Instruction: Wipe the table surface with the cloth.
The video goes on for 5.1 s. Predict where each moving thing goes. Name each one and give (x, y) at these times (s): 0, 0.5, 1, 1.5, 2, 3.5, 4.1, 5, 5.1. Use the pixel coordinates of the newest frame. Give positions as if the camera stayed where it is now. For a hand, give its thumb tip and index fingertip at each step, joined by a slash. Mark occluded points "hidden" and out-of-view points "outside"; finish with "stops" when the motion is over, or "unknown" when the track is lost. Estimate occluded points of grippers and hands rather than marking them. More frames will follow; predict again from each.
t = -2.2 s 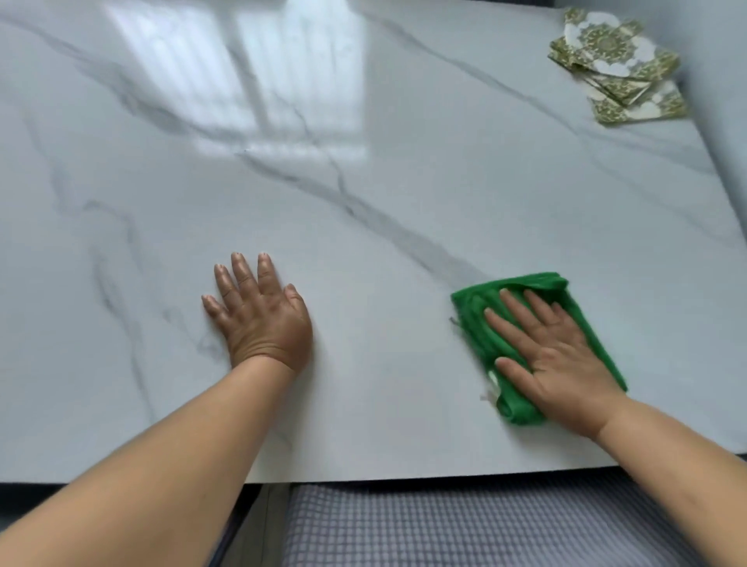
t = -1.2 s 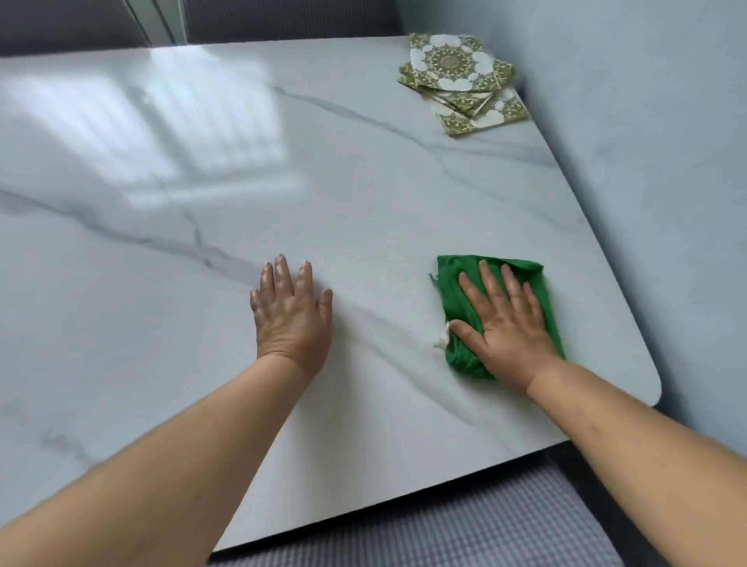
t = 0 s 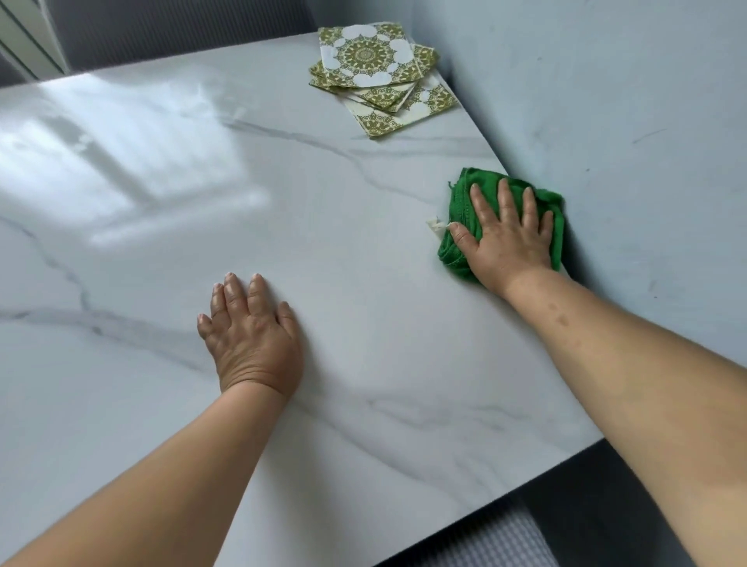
green cloth: (502, 222) (494, 375) (422, 217) (463, 163) (549, 299) (272, 361) (163, 389) outside outside
left hand: (276, 306)/(250, 279) (277, 305)/(252, 276) (279, 309)/(252, 277) (278, 308)/(253, 280) (280, 307)/(254, 280) (83, 347)/(69, 311) (0, 433)/(13, 377) outside outside
right hand: (455, 223)/(477, 187) (436, 392)/(462, 332) (368, 212)/(390, 176) (419, 154)/(438, 126) (500, 291)/(533, 258) (156, 435)/(168, 358) (82, 368)/(75, 326) outside outside

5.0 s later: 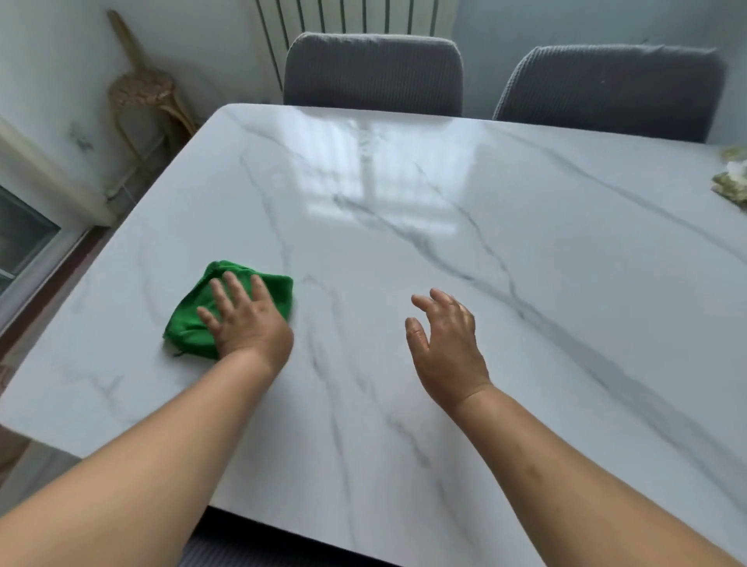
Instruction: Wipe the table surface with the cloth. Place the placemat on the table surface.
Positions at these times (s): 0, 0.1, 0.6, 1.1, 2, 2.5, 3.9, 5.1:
green and white patterned placemat: (736, 173) (736, 173) (736, 173) (736, 173) (730, 144) (645, 246) (614, 258) (612, 280)
green and white patterned placemat: outside outside outside hidden hidden (686, 296) (649, 337) (649, 337)
green and white patterned placemat: outside outside outside outside outside (677, 327) (628, 365) (628, 365)
left hand: (263, 314)/(250, 276) (326, 302)/(315, 264) (635, 318)/(609, 271) (662, 291)/(642, 267) (714, 247)/(683, 238) (643, 268)/(637, 256) (603, 265)/(606, 270) (615, 284)/(616, 281)
right hand: (413, 317)/(414, 292) (451, 314)/(453, 291) outside outside outside (733, 273)/(715, 271) (619, 285)/(628, 271) (687, 295)/(662, 308)

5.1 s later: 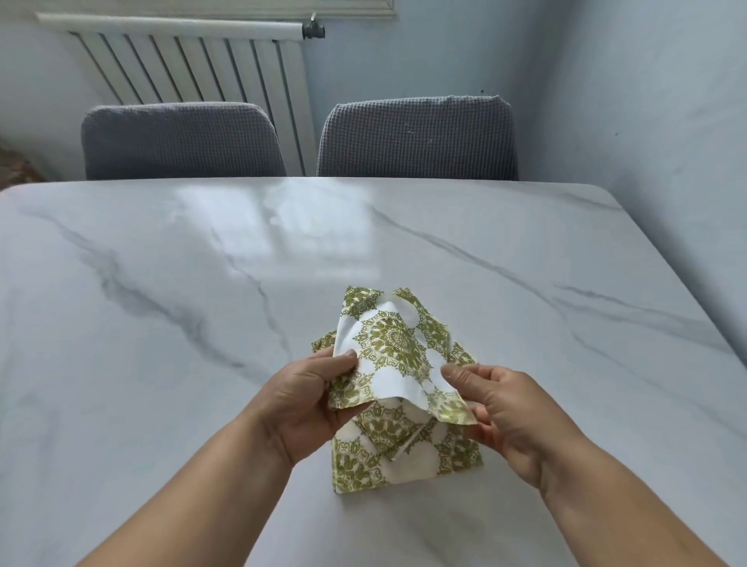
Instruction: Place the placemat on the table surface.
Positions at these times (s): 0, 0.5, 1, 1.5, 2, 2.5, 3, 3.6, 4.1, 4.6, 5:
green and white patterned placemat: (394, 348) (393, 345) (391, 352) (386, 337) (427, 238) (419, 199) (425, 221) stops
green and white patterned placemat: (391, 424) (391, 424) (391, 424) (391, 424) (391, 424) (391, 424) (391, 424) (391, 424) (392, 371) (411, 380) (444, 384)
green and white patterned placemat: hidden (401, 450) (401, 450) (401, 450) (401, 450) (401, 450) (401, 450) (401, 450) (401, 450) (410, 456) (361, 347)
green and white patterned placemat: (409, 463) (409, 463) (409, 463) (409, 463) (409, 463) (409, 463) (409, 463) (409, 463) (409, 463) (429, 464) (398, 464)
left hand: (364, 364)/(375, 357) (344, 337)/(344, 325) (339, 337)/(341, 335) (328, 301)/(332, 302) (321, 304)/(322, 297) (325, 309)/(322, 293) (327, 308)/(326, 293) (323, 314)/(315, 296) (333, 368)/(319, 369) (381, 374)/(369, 370) (379, 371)/(370, 381)
right hand: (439, 369)/(446, 376) (435, 359)/(430, 348) (437, 362)/(433, 349) (435, 348)/(427, 342) (462, 252)/(458, 257) (447, 203)/(448, 203) (467, 228)/(474, 222) (467, 227)/(474, 220) (450, 358)/(462, 345) (455, 385)/(472, 371) (496, 380)/(494, 385)

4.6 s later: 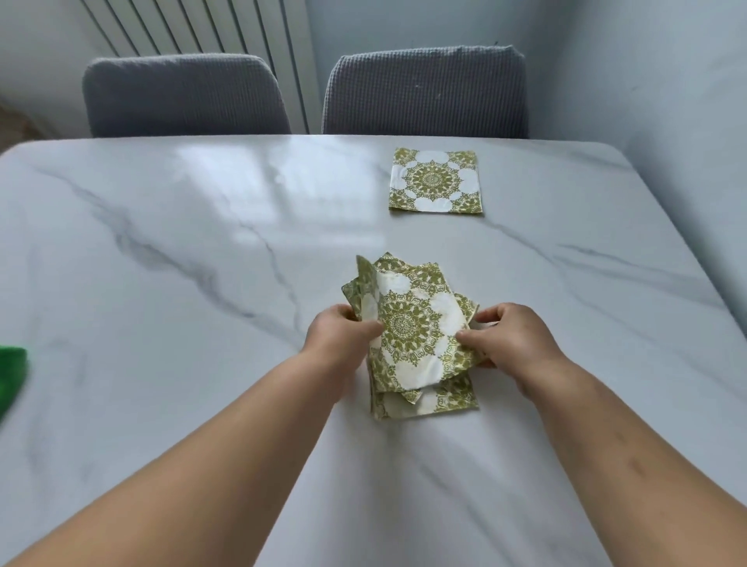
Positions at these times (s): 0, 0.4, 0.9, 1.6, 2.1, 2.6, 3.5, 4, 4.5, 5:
green and white patterned placemat: (411, 325) (441, 330) (464, 358) (463, 551) (460, 542) (458, 513) (465, 505) stops
green and white patterned placemat: (409, 395) (364, 297) (299, 294) (271, 435) (256, 451) (244, 423) (281, 417) (186, 499) outside outside
green and white patterned placemat: (426, 402) (397, 401) (305, 401) outside outside outside outside outside outside outside
left hand: (383, 322)/(371, 320) (381, 319)/(373, 329) (287, 310)/(285, 295) (256, 456)/(263, 423) (232, 475)/(242, 441) (221, 441)/(228, 411) (254, 438)/(262, 408) (135, 528)/(162, 495) outside outside
right hand: (453, 334)/(469, 322) (492, 329)/(490, 334) (521, 370)/(517, 364) outside outside (527, 535)/(535, 550) (569, 551)/(586, 537) (385, 523)/(431, 445) (128, 447)/(156, 444) (21, 387)/(25, 382)

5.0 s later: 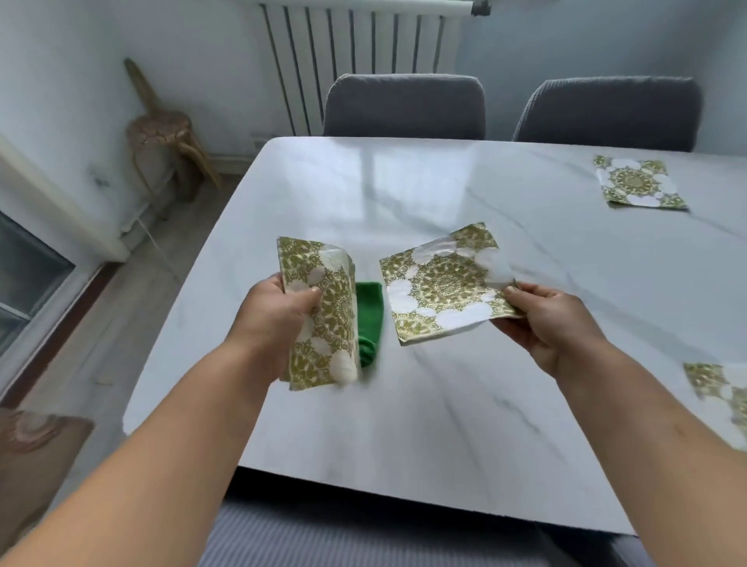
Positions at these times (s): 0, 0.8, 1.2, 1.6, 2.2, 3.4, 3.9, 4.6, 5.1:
green cloth: (368, 320) (368, 320) (368, 320) (368, 320) (368, 320) (368, 320) (368, 320) (318, 294) (294, 274)
green and white patterned placemat: (449, 283) (401, 179) (392, 160) (399, 176) (378, 138) (398, 172) stops
green and white patterned placemat: (320, 313) (289, 225) (295, 216) (300, 213) (308, 204) (321, 189) (391, 245) (423, 272) (368, 370)
left hand: (320, 290)/(322, 278) (284, 204)/(289, 196) (294, 194)/(299, 189) (302, 192)/(307, 184) (310, 184)/(315, 173) (323, 173)/(329, 161) (347, 225)/(346, 228) (304, 267)/(294, 268) (290, 298)/(281, 282)
right hand: (503, 291)/(503, 288) (434, 182)/(435, 178) (417, 169)/(415, 163) (421, 183)/(424, 179) (391, 120)/(389, 118) (389, 166)/(404, 173) (415, 229)/(411, 228) (435, 255)/(431, 251) (392, 356)/(388, 357)

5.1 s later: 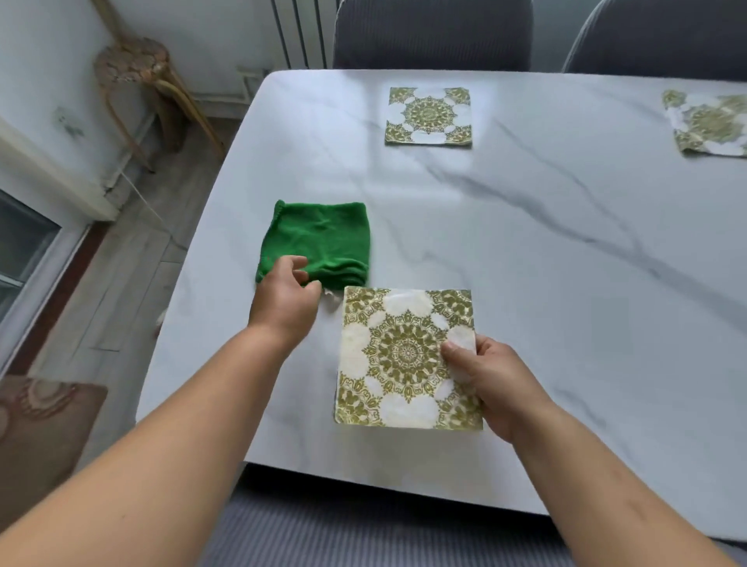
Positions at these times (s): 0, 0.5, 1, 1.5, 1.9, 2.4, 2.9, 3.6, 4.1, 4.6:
green cloth: (317, 244) (317, 244) (317, 244) (317, 244) (317, 244) (317, 244) (313, 244) (317, 202) (286, 96) (309, 104)
green and white patterned placemat: (407, 355) (417, 373) (422, 364) (421, 364) (434, 361) (434, 361) (434, 361) (434, 361) (434, 361) hidden
left hand: (316, 277)/(304, 257) (353, 368)/(341, 352) (369, 357)/(350, 337) (367, 360)/(349, 340) (341, 363)/(323, 339) (233, 311)/(234, 292) (81, 247)/(94, 234) (177, 123)/(191, 119) (251, 46)/(264, 46) (296, 26)/(309, 30)
right hand: (442, 345)/(435, 344) (465, 359)/(463, 366) (470, 358)/(467, 360) (488, 357)/(492, 341) (468, 371)/(462, 352) (328, 327)/(348, 315) (287, 250)/(287, 262) (314, 176)/(329, 182) (276, 52)/(323, 41) (299, 89)/(328, 100)

